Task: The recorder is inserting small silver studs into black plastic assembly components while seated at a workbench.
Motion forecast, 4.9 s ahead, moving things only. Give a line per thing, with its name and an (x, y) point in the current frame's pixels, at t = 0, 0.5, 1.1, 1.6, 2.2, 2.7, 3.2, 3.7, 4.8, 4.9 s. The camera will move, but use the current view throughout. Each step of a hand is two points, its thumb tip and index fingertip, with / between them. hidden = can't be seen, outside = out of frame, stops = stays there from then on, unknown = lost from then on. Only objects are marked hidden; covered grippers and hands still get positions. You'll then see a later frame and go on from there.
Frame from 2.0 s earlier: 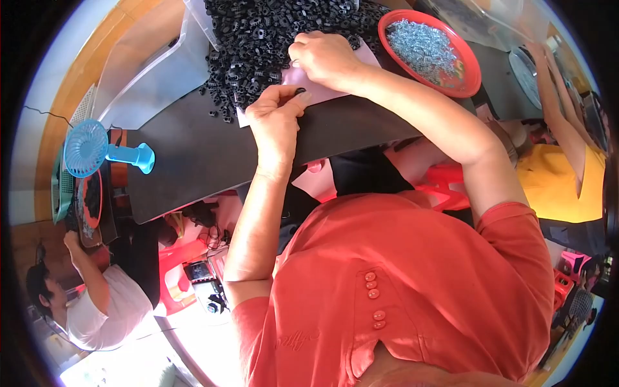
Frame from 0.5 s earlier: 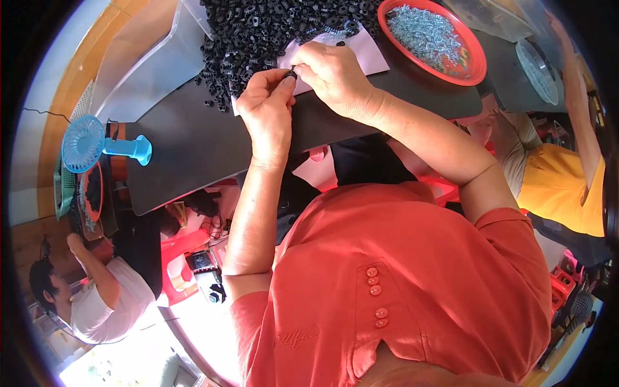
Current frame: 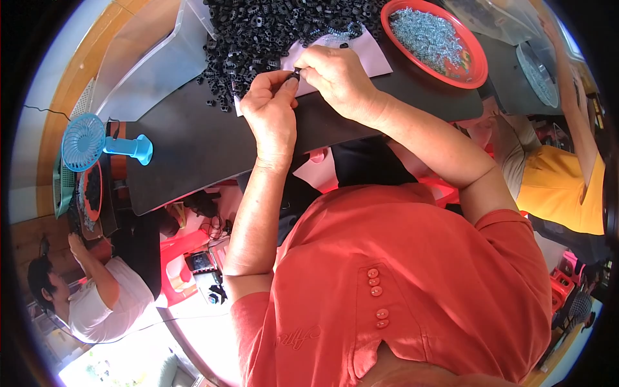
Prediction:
black plastic housing: (294, 76) (291, 77) (248, 55) (207, 39) hidden hidden hidden hidden hidden hidden
small silver stud: hidden hidden hidden hidden hidden hidden (323, 41) (297, 38) (301, 33) (302, 30)
left hand: (293, 81)/(292, 78) (289, 81)/(287, 79) (288, 77)/(293, 76) (208, 46)/(212, 52) (299, 50)/(296, 39) (333, 63)/(324, 57) (320, 49)/(316, 42) (287, 31)/(283, 33) (265, 27)/(252, 24) (265, 27)/(256, 24)
right hand: (303, 73)/(302, 68) (299, 80)/(303, 72) (299, 86)/(296, 69) (331, 50)/(329, 38) (340, 52)/(336, 47) (347, 42)/(343, 41) (332, 47)/(327, 37) (303, 36)/(300, 38) (307, 33)/(310, 35) (307, 31)/(311, 33)

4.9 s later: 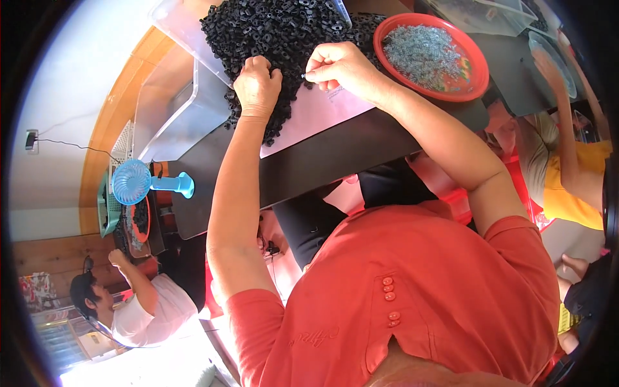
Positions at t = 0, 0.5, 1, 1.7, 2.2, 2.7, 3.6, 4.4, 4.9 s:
small silver stud: (303, 75) (302, 83) (298, 104) hidden hidden hidden hidden hidden hidden
black plastic housing: hidden (296, 100) (299, 112) (314, 132) (325, 147) (328, 150) (266, 98) (277, 105) (301, 115)
left hand: (276, 71)/(267, 69) (294, 99)/(291, 89) (301, 115)/(298, 106) (301, 132)/(300, 130) (328, 151)/(325, 145) (330, 155)/(328, 148) (258, 104)/(261, 101) (272, 108)/(278, 104) (298, 115)/(298, 113)
right hand: (308, 76)/(312, 76) (307, 81)/(311, 81) (305, 103)/(308, 99) (306, 134)/(301, 130) (291, 116)/(292, 115) (290, 123)/(287, 121) (287, 141)/(283, 138) (302, 149)/(299, 146) (302, 99)/(304, 101)

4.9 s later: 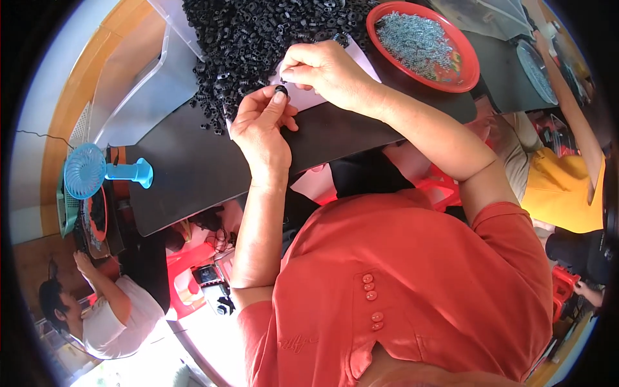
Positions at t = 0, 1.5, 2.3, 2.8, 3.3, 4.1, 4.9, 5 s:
left hand: (278, 91)/(277, 89) (287, 97)/(285, 95) (281, 98)/(285, 98) (242, 94)/(245, 95) (266, 60)/(263, 55) (287, 63)/(280, 56) (266, 86)/(260, 74) (267, 86)/(260, 75)
right hand: (285, 73)/(286, 76) (290, 101)/(295, 91) (291, 106)/(295, 95) (285, 95)/(280, 70) (329, 40)/(329, 38) (297, 76)/(295, 69) (315, 66)/(316, 71) (315, 66)/(317, 71)

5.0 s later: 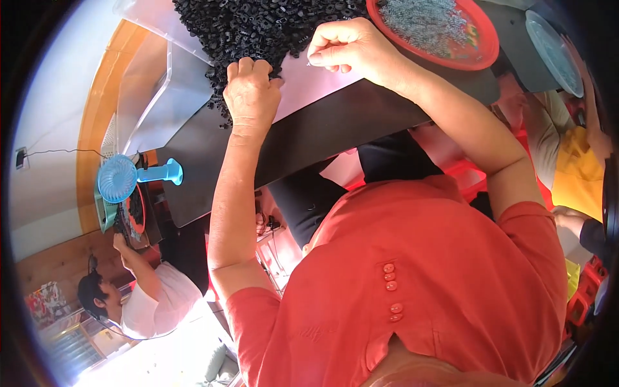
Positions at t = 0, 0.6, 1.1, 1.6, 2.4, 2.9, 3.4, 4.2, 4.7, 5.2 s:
small silver stud: (309, 64) (298, 74) (295, 82) (295, 82) hidden hidden hidden hidden hidden hidden
black plastic housing: hidden hidden (295, 90) (281, 91) (298, 112) (308, 120) (310, 120) (282, 92) (289, 87) (288, 88)
left hand: (278, 81)/(269, 72) (305, 82)/(295, 79) (306, 88)/(288, 77) (287, 92)/(283, 90) (301, 111)/(300, 109) (313, 123)/(308, 120) (316, 125)/(310, 121) (281, 95)/(282, 91) (287, 91)/(287, 86) (285, 89)/(287, 87)
right hand: (313, 59)/(316, 64) (302, 71)/(304, 76) (300, 76)/(299, 80) (300, 81)/(299, 82) (314, 117)/(294, 106) (287, 63)/(290, 59) (292, 59)/(294, 59) (285, 71)/(280, 74) (286, 76)/(285, 77) (288, 79)/(284, 78)

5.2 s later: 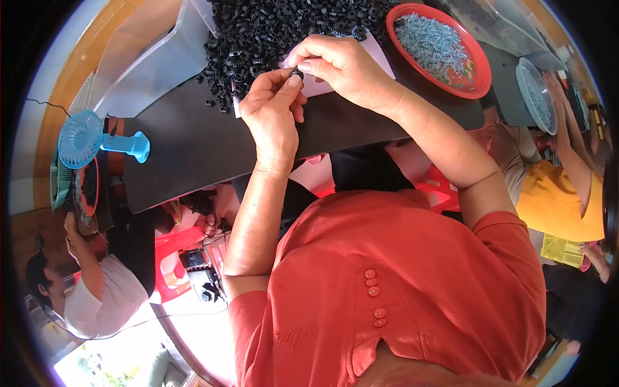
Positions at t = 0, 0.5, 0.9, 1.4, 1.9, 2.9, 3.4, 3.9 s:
right hand: (301, 65)/(296, 63) (306, 64)/(295, 62) (306, 65)/(297, 65) (310, 69)/(304, 66) (305, 78)/(305, 72) (309, 67)/(311, 65) (311, 68)/(317, 65) (312, 67)/(318, 65)

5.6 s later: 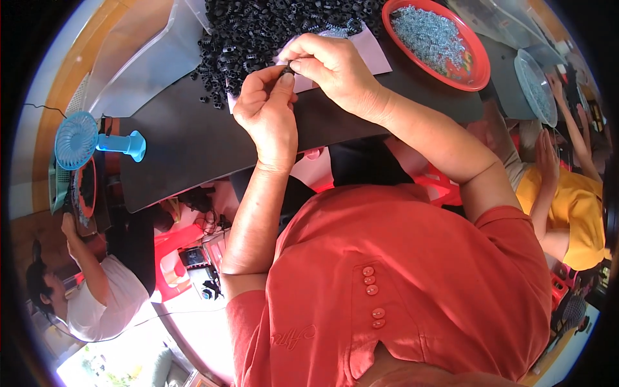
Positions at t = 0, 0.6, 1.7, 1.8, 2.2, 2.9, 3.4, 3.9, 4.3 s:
black plastic housing: (287, 72) (288, 72) hidden hidden (137, 27) hidden hidden hidden hidden
left hand: (288, 75)/(287, 72) (287, 75)/(285, 72) (287, 74)/(291, 77) (287, 74)/(290, 79) (149, 26)/(142, 26) (309, 50)/(307, 44) (307, 55)/(301, 45) stops
right hand: (292, 64)/(292, 59) (297, 66)/(295, 62) (296, 84)/(298, 73) (294, 87)/(298, 76) (327, 20)/(328, 12) (336, 26)/(337, 26) (306, 46)/(314, 60) (311, 42)/(317, 57) (311, 42)/(314, 57)

